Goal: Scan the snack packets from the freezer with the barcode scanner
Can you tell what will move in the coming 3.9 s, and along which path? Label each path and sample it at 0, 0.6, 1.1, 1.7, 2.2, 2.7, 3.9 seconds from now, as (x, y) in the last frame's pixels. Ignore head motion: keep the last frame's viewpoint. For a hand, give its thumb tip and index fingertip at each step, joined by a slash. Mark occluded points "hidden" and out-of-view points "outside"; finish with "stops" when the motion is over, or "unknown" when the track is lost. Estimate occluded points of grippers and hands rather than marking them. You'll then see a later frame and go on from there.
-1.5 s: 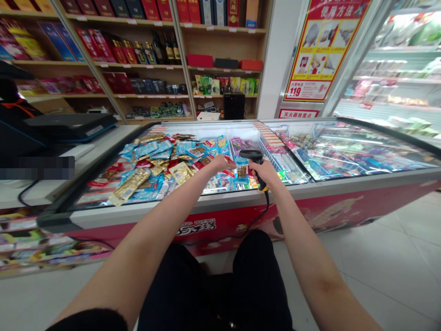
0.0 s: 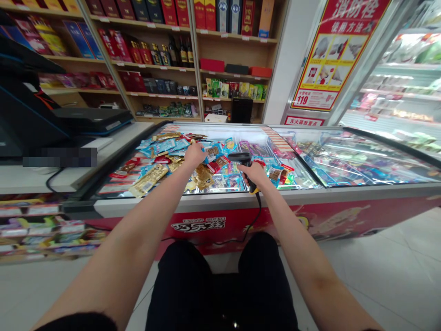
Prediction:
black barcode scanner: (243, 161) (236, 160) (239, 160) (268, 158) (282, 162) (258, 164) (227, 168)
blue snack packet with brown window: (212, 151) (214, 152) (217, 152) (244, 153) hidden hidden (273, 177)
left hand: (206, 154)/(205, 153) (213, 151)/(205, 152) (216, 152)/(208, 153) (241, 153)/(234, 153) (255, 166)/(255, 161) (229, 163)/(228, 156) (209, 182)/(193, 170)
right hand: (236, 167)/(243, 169) (230, 168)/(236, 171) (233, 169)/(239, 172) (262, 164)/(267, 167) (274, 167)/(280, 170) (251, 170)/(257, 171) (220, 175)/(226, 177)

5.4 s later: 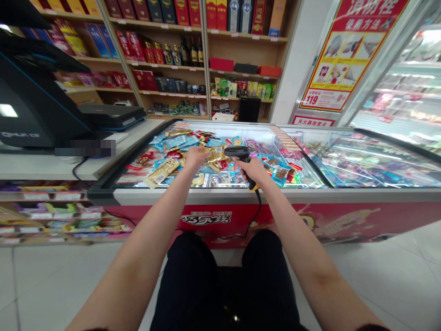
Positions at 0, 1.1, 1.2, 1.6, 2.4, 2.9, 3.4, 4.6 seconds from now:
black barcode scanner: (241, 155) (260, 155) (261, 155) (266, 156) (294, 158) (273, 157) (249, 157) (246, 151)
gold snack packet: (215, 154) (234, 156) (235, 156) (241, 155) (279, 164) stops
left hand: (211, 155)/(208, 151) (228, 154)/(227, 151) (229, 154)/(228, 151) (234, 155)/(232, 152) (266, 164)/(267, 160) (228, 146)/(225, 140) (218, 151)/(215, 150) (218, 153)/(214, 149)
right hand: (235, 163)/(241, 169) (254, 163)/(260, 167) (255, 163)/(261, 167) (260, 163)/(266, 167) (285, 163)/(291, 165) (266, 163)/(271, 166) (242, 164)/(248, 165) (239, 157)/(244, 162)

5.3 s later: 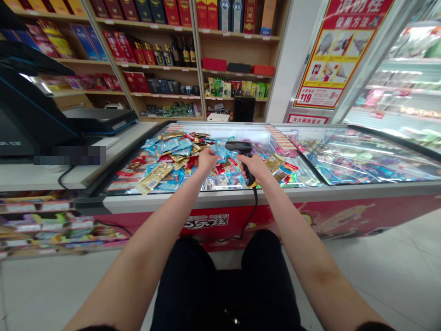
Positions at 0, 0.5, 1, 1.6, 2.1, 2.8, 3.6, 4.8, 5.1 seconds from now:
black barcode scanner: (243, 151) (246, 151) (278, 153) (285, 157) (262, 156) (238, 153) (234, 150) (287, 154) (290, 158)
light blue snack packet: (221, 152) (223, 151) (250, 148) hidden hidden hidden hidden hidden hidden
light blue snack packet: hidden hidden hidden hidden (218, 149) (212, 147) (215, 150) (268, 147) (268, 154)
left hand: (221, 159)/(215, 155) (223, 158)/(217, 155) (251, 156)/(244, 152) (249, 158)/(252, 155) (219, 152)/(212, 149) (213, 155)/(206, 151) (215, 157)/(209, 154) (262, 153)/(257, 148) (257, 158)/(258, 154)
right hand: (236, 158)/(241, 165) (240, 158)/(245, 164) (270, 158)/(274, 164) (277, 161)/(281, 167) (255, 162)/(260, 166) (231, 160)/(237, 164) (227, 156)/(232, 163) (279, 158)/(283, 164) (282, 161)/(286, 166)

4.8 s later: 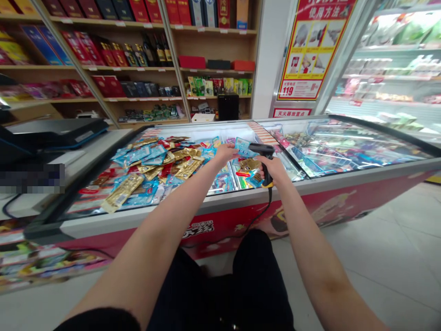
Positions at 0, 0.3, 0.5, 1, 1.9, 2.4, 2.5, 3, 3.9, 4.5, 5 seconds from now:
black barcode scanner: (265, 153) (269, 156) (263, 157) (230, 159) (208, 164) (209, 160) (210, 160) (213, 160) (263, 154) (266, 157) (236, 160)
gold snack packet: (189, 168) (189, 168) (189, 168) (193, 167) (186, 164) (186, 160) (186, 160) (189, 159) (233, 150) (249, 162) (249, 162)
left hand: (241, 153)/(236, 148) (237, 159)/(238, 154) (229, 159)/(232, 155) (194, 162)/(195, 160) (185, 172)/(182, 168) (185, 164)/(180, 158) (185, 164)/(180, 157) (187, 162)/(182, 155) (236, 151)/(230, 147) (230, 160)/(232, 154) (200, 166)/(194, 163)
right hand: (257, 158)/(261, 164) (261, 161)/(265, 165) (255, 162)/(259, 166) (223, 166)/(228, 170) (202, 171)/(208, 174) (203, 169)/(211, 174) (204, 169)/(212, 174) (207, 169)/(214, 174) (255, 160)/(260, 165) (258, 164)/(264, 168) (229, 167)/(235, 171)

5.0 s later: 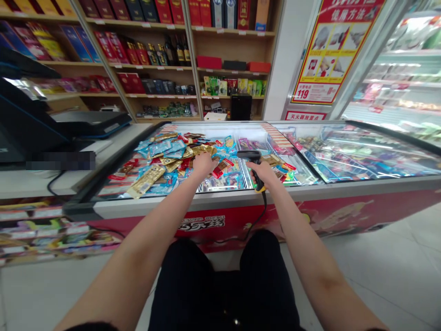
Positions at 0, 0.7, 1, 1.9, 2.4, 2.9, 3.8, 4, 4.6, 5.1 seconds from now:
black barcode scanner: (253, 158) (231, 165) (232, 165) (231, 166) (236, 164) (240, 164) (282, 156) (285, 159) (267, 160) (243, 161)
blue snack packet with brown window: hidden (212, 165) (211, 165) (209, 160) (214, 157) (220, 156) (257, 148) (261, 157) hidden hidden
left hand: (216, 162)/(210, 158) (215, 172)/(203, 164) (213, 171)/(208, 169) (208, 158)/(206, 158) (212, 157)/(210, 157) (217, 154)/(216, 155) (254, 149)/(253, 149) (255, 153)/(255, 151) (232, 161)/(231, 157) (222, 178)/(219, 170)
right hand: (246, 165)/(251, 168) (223, 171)/(230, 172) (226, 172)/(232, 173) (226, 174)/(232, 176) (232, 174)/(237, 175) (238, 174)/(243, 174) (273, 163)/(279, 165) (277, 165)/(283, 168) (260, 167)/(267, 169) (237, 169)/(243, 171)

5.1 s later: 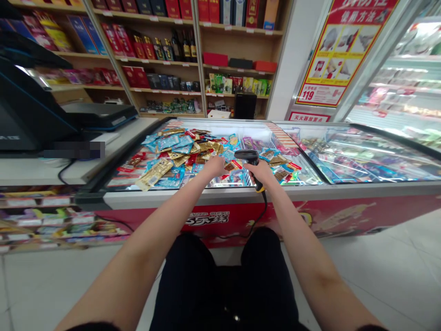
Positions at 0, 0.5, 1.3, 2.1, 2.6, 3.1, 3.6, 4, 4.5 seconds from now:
black barcode scanner: (250, 158) (245, 159) (242, 153) (245, 152) (247, 152) (260, 153) (295, 155) (295, 157) (265, 155)
red-topped brown snack packet: (227, 169) (221, 172) (217, 147) (218, 145) (218, 144) (231, 143) (255, 151) (274, 157) hidden
left hand: (228, 174)/(224, 167) (223, 177)/(220, 171) (218, 157)/(215, 157) (219, 156)/(217, 154) (219, 155)/(217, 153) (232, 154)/(229, 153) unknown
right hand: (244, 166)/(250, 168) (238, 166)/(245, 169) (237, 162)/(243, 168) (238, 160)/(244, 167) (239, 160)/(246, 166) (253, 160)/(259, 165) (285, 159)/(290, 165) (286, 162)/(291, 167) (258, 161)/(263, 166)

